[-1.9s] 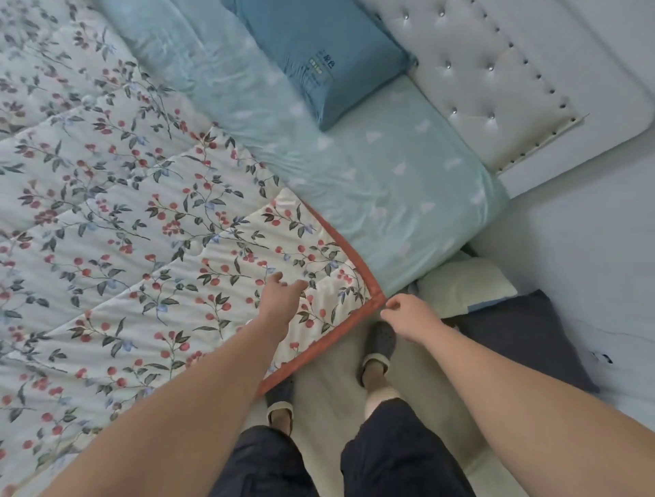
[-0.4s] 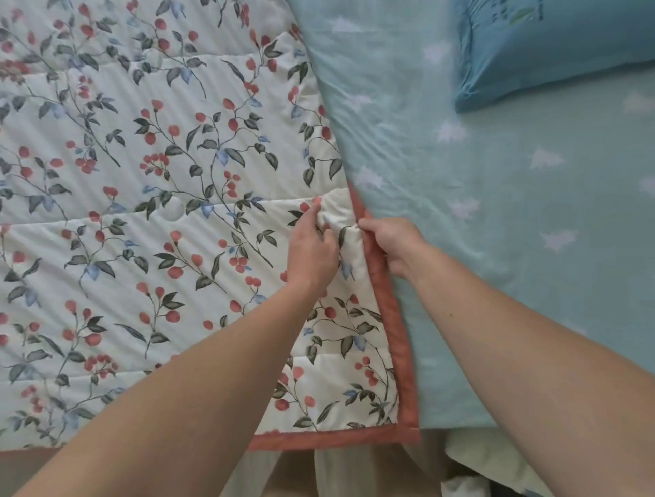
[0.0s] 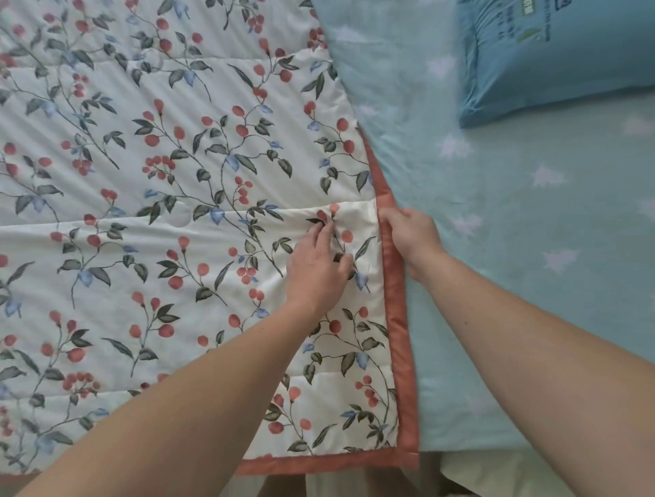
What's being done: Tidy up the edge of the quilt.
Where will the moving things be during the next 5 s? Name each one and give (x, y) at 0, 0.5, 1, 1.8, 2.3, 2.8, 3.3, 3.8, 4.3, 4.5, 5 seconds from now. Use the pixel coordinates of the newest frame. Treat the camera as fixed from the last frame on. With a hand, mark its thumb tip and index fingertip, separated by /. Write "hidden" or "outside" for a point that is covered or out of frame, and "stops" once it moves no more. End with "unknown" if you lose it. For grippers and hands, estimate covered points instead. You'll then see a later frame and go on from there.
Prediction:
floral quilt with orange trim: (179, 205) (216, 251) (237, 307) (205, 360) (10, 57) stops
left hand: (347, 252)/(327, 219) (391, 314)/(366, 270) (421, 406)/(383, 359) (372, 478)/(355, 430) outside outside unknown
right hand: (379, 213)/(376, 225) (387, 259)/(392, 278) (399, 365)/(398, 378) (406, 447)/(410, 455) outside outside unknown

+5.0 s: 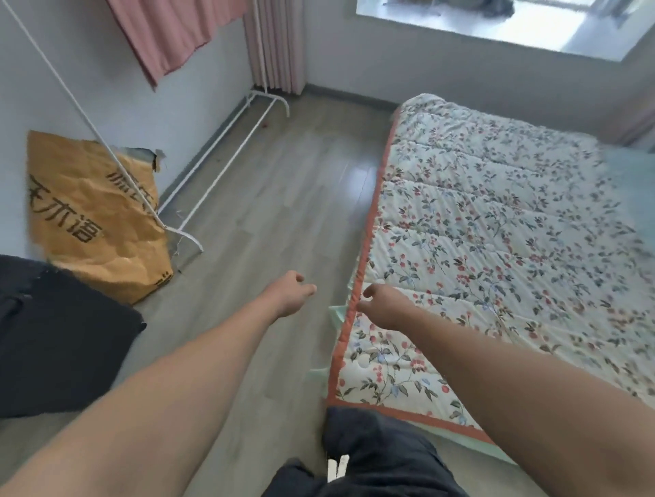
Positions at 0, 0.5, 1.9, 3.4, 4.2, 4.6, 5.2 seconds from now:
floral quilt with orange trim: (496, 246) (496, 246) (496, 246) (450, 87) (442, 95) (435, 98) (453, 316)
left hand: (315, 286)/(300, 280) (313, 183)/(304, 181) (389, 24)/(385, 29) (421, 75)/(417, 80) (425, 81)/(425, 82) (422, 83)/(413, 87) (418, 82)/(417, 82)
right hand: (356, 301)/(366, 296) (335, 200)/(346, 203) (398, 36)/(403, 47) (420, 78)/(420, 89) (422, 92)/(420, 94) (414, 92)/(420, 102) (421, 87)/(423, 97)

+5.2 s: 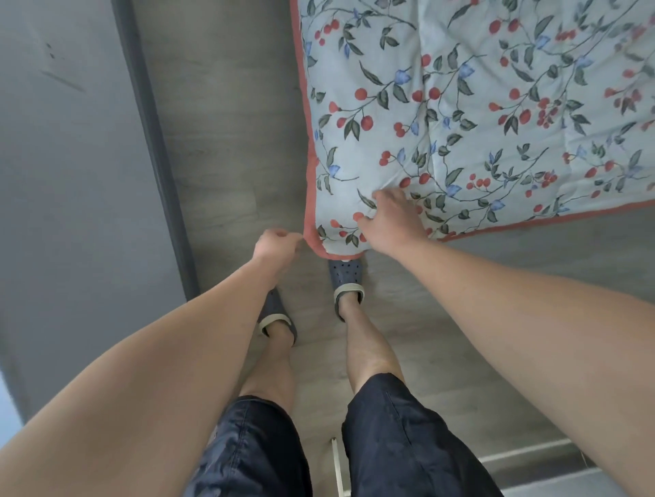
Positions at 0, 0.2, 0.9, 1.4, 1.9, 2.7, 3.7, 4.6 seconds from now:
floral quilt with orange trim: (476, 113) (476, 113) (476, 113) (476, 113) (476, 113) outside outside outside
left hand: (299, 237)/(297, 241) (284, 202)/(277, 198) outside unknown
right hand: (360, 216)/(376, 198) (353, 203)/(366, 184) outside unknown

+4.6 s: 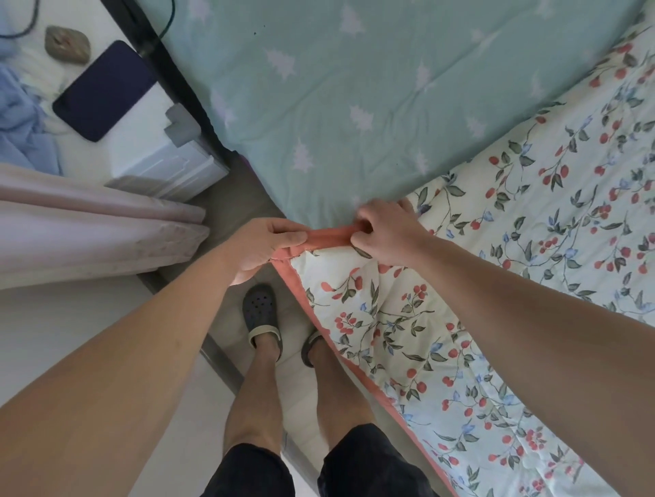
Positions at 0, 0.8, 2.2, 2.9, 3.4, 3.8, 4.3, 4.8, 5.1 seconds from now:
floral quilt with orange trim: (542, 256) (486, 223) (445, 172) (439, 152) (465, 146) (445, 117) (464, 97) (433, 118) (425, 94)
left hand: (305, 240)/(309, 236) (236, 205)/(240, 202) (273, 96)/(274, 83) (303, 48)/(298, 53) (356, 18)/(349, 29) (331, 4)/(322, 11) (317, 43)/(302, 59) (252, 51)/(241, 63) (250, 45)/(241, 42)
right hand: (357, 234)/(358, 235) (318, 151)/(322, 161) (339, 61)/(337, 62) (371, 21)/(375, 27) outside/(460, 1) outside (377, 68)/(388, 59) (326, 69)/(344, 49) (310, 60)/(329, 46)

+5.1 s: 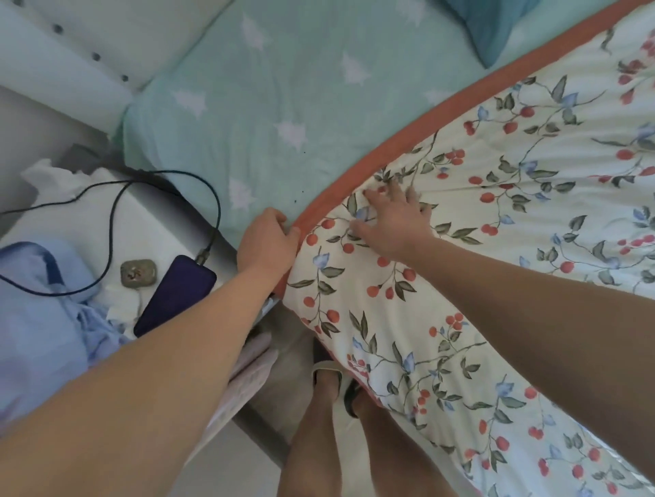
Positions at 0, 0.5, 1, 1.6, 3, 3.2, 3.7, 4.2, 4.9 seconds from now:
floral quilt with orange trim: (501, 246) (412, 228) (412, 228) (412, 228) (412, 228) (412, 228) (482, 295) (634, 339) (559, 248)
left hand: (293, 224)/(283, 217) (241, 131)/(217, 93) (213, 157)/(175, 102) (255, 83)/(245, 45) (308, 263)/(265, 252) (313, 286)/(295, 296) (278, 264)/(306, 267) (354, 335)/(340, 296) outside
right hand: (355, 220)/(369, 190) (269, 158)/(280, 122) (220, 202)/(212, 148) (277, 82)/(288, 46) (313, 244)/(303, 209) (319, 284)/(302, 258) (313, 280)/(282, 258) (421, 423)/(422, 397) outside

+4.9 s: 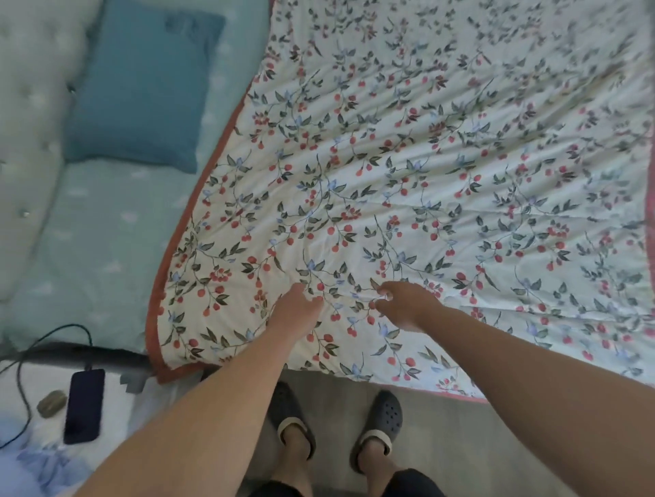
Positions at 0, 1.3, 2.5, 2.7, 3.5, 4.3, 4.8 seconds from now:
floral quilt with orange trim: (430, 195) (430, 195) (430, 195) (430, 195) (430, 195) (639, 296) outside
left hand: (318, 296)/(303, 280) (180, 328)/(169, 322) outside outside outside/(648, 327) outside outside
right hand: (376, 298)/(379, 288) (227, 317)/(234, 308) outside outside outside outside outside

